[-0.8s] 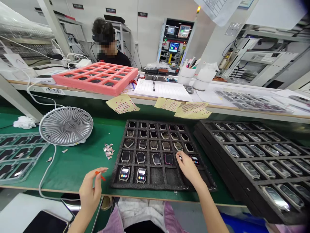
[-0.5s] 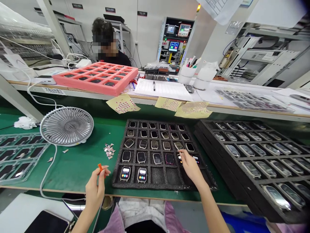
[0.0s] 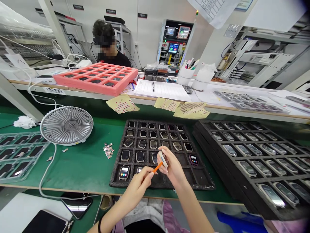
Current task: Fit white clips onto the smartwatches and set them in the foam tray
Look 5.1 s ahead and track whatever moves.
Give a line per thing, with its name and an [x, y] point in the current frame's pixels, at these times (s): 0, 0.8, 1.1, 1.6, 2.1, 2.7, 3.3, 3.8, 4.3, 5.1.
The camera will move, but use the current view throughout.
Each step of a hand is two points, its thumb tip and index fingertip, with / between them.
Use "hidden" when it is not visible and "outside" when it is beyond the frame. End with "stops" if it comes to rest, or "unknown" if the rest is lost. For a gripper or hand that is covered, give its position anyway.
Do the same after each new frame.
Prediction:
orange pry tool: [157, 168] [157, 169] [157, 170] [149, 165] [107, 153] [106, 152] [165, 165] [166, 167] [166, 167] [118, 151]
silver smartwatch: [163, 161] [163, 163] [162, 165] [159, 163] [180, 158] stops
purple smartwatch: [194, 159] [194, 159] [194, 159] [194, 159] [194, 159] [194, 157] [176, 159] [174, 162] [174, 163] [196, 153]
left hand: [152, 172]/[156, 176] [154, 172]/[158, 182] [155, 173]/[156, 183] [157, 167]/[152, 173] [110, 155]/[105, 163] [110, 153]/[108, 154] [161, 167]/[164, 175] [162, 171]/[164, 182] [163, 169]/[164, 181] [124, 153]/[120, 161]
right hand: [162, 150]/[159, 150] [160, 153]/[161, 157] [158, 155]/[157, 158] [157, 156]/[159, 156] [179, 153]/[178, 155] [196, 156]/[194, 153] [174, 149]/[171, 149] [170, 150]/[169, 154] [169, 151]/[166, 156] [189, 146]/[189, 150]

